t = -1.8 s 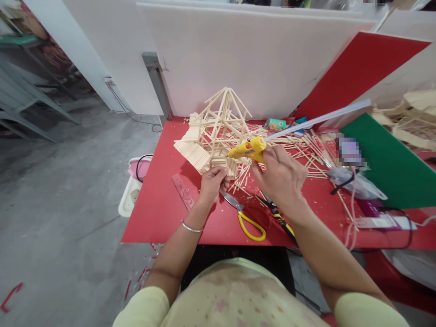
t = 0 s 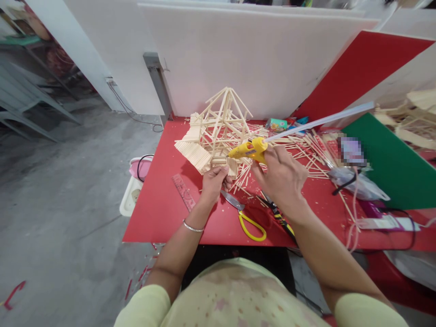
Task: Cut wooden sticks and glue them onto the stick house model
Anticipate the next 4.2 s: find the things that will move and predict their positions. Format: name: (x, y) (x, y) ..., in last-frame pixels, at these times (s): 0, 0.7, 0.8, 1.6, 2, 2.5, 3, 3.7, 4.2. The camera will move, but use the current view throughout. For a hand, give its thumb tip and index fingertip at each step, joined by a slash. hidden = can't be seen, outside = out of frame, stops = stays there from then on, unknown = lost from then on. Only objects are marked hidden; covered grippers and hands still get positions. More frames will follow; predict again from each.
yellow hot glue gun: (251, 148) (253, 148) (253, 148) (262, 151) (292, 178) (295, 186) (292, 188) stops
left hand: (230, 166)/(229, 177) (229, 166)/(229, 176) (230, 166)/(229, 176) (222, 162)/(229, 172) (222, 164)/(232, 172) (222, 167)/(232, 172) (217, 169)/(225, 173) (220, 170)/(227, 175) (223, 173)/(225, 177)
right hand: (259, 161)/(262, 147) (259, 161)/(263, 147) (259, 161)/(262, 146) (257, 164)/(272, 157) (294, 195)/(300, 190) (298, 196)/(302, 197) (259, 200)/(256, 197) (228, 211)/(224, 207) (223, 223)/(218, 221)

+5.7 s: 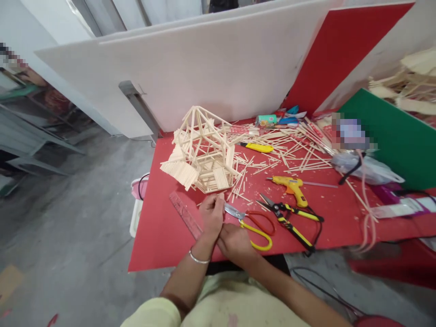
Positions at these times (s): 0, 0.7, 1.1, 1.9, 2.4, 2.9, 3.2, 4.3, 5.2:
thin wooden stick: hidden hidden hidden hidden (242, 174) (218, 203) (213, 209) (215, 202) (229, 191)
left hand: (221, 194)/(222, 207) (216, 194)/(218, 206) (213, 192)/(217, 202) (219, 196)/(223, 205) (219, 198)/(222, 208) (213, 198)/(216, 200) (208, 189)/(210, 196) (208, 186)/(212, 194) (227, 188)/(227, 192)
right hand: (220, 234)/(220, 235) (219, 234)/(220, 233) (240, 200)/(241, 198) (242, 188)/(247, 187) (245, 177)/(248, 175) (217, 211)/(215, 212) (211, 212)/(209, 215) (216, 204)/(213, 208) (229, 197)/(227, 200)

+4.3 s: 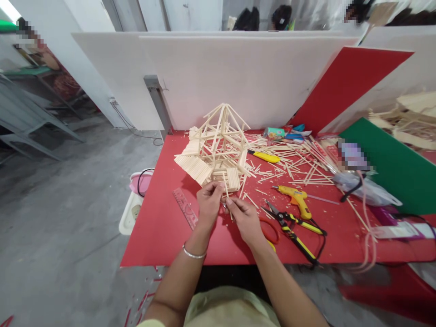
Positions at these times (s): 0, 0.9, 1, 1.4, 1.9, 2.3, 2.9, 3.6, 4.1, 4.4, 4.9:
thin wooden stick: (228, 199) (243, 190) (244, 190) (245, 190) (245, 190) (245, 190) (244, 190) (244, 190) (244, 190) (246, 185) (249, 219)
left hand: (224, 182)/(225, 191) (242, 186)/(240, 191) (244, 185)/(241, 191) (246, 180)/(245, 186) (245, 178)/(242, 183) (245, 178)/(243, 184) (244, 179)/(242, 185) (245, 178)/(242, 184) (244, 179)/(241, 184) (239, 180)/(242, 188) (245, 228)/(250, 216)
right hand: (229, 201)/(224, 205) (243, 195)/(239, 199) (244, 195)/(239, 200) (245, 194)/(239, 199) (245, 193)/(239, 199) (246, 189)/(239, 197) (245, 189)/(239, 199) (245, 188)/(238, 199) (245, 188)/(239, 198) (249, 191)/(244, 203) (255, 225)/(266, 238)

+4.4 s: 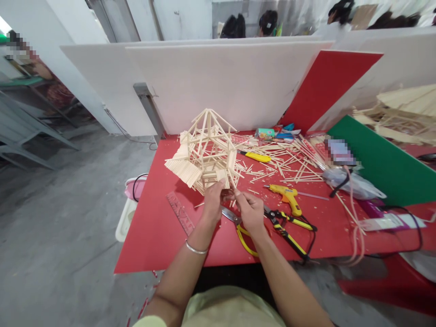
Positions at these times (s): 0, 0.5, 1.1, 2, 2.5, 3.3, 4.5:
black and yellow snips: (283, 223) (283, 223) (283, 223) (278, 223) (327, 204) (259, 224) (258, 228)
thin wooden stick: (234, 186) (237, 219) (237, 225) (236, 207) (241, 205) (255, 208) (254, 210)
left hand: (226, 181)/(230, 190) (233, 228)/(238, 216) (233, 226)/(240, 230) (231, 214)/(231, 216) (237, 212)/(235, 214) (245, 217)/(247, 220) (248, 221)/(245, 231)
right hand: (237, 192)/(233, 203) (242, 224)/(254, 237) (239, 228)/(247, 237) (288, 239)/(290, 222) (324, 217)/(297, 205) (265, 241)/(265, 219) (266, 245)/(260, 224)

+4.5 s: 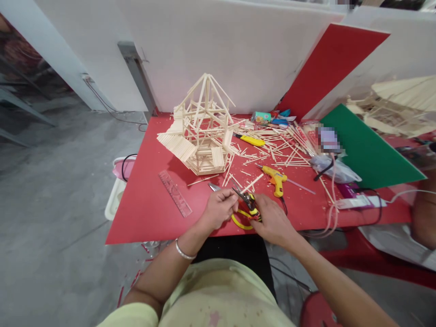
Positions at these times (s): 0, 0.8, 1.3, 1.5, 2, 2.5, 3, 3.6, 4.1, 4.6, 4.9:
black and yellow snips: (249, 203) (253, 209) (252, 214) (251, 210) (254, 195) (259, 196) stops
scissors with yellow and red handles: (238, 213) (238, 213) (238, 213) (238, 213) (238, 213) (228, 201) (228, 203) (226, 207) (225, 207) (224, 210) (226, 211)
thin wooden stick: (248, 184) (242, 184) (233, 190) (227, 190) (212, 192) (207, 195) (200, 192) (202, 194) (201, 195) (201, 196) (202, 199)
left hand: (241, 194)/(237, 203) (234, 192)/(233, 198) (229, 193)/(232, 197) (222, 197)/(227, 200) (213, 192)/(214, 199) (211, 194)/(212, 198) (201, 191)/(204, 192) (205, 193)/(208, 196) (204, 194)/(207, 195) (204, 196)/(207, 199) (204, 197)/(206, 203)
right hand: (255, 218)/(251, 200) (258, 228)/(249, 222) (259, 235)/(248, 230) (255, 224)/(251, 221) (256, 204)/(261, 196) (243, 212)/(236, 198) (240, 213)/(232, 196) (221, 216)/(222, 196) (219, 217)/(221, 197) (217, 218)/(219, 200) (218, 218)/(219, 204)

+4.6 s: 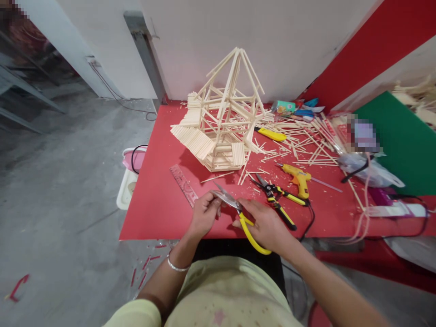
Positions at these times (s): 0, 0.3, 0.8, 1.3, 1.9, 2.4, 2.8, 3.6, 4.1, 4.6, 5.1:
scissors with yellow and red handles: (243, 213) (245, 214) (246, 216) (243, 208) (235, 207) stops
thin wooden stick: (217, 197) (219, 200) (218, 200) (220, 197) (241, 193) (251, 178) (256, 165) (250, 155) stops
left hand: (221, 198)/(224, 200) (221, 199)/(223, 204) (223, 200)/(224, 203) (222, 197)/(223, 199) (241, 195)/(244, 194) (255, 178)/(251, 180) (250, 162)/(249, 168) (257, 152)/(253, 156) (254, 153)/(251, 155) stops
right hand: (235, 222)/(237, 201) (237, 222)/(236, 205) (238, 226)/(239, 204) (243, 214)/(244, 198) (248, 193)/(242, 192) (254, 190)/(248, 187) (258, 173)/(251, 170) (252, 163)/(246, 163) (250, 164)/(244, 162) stops

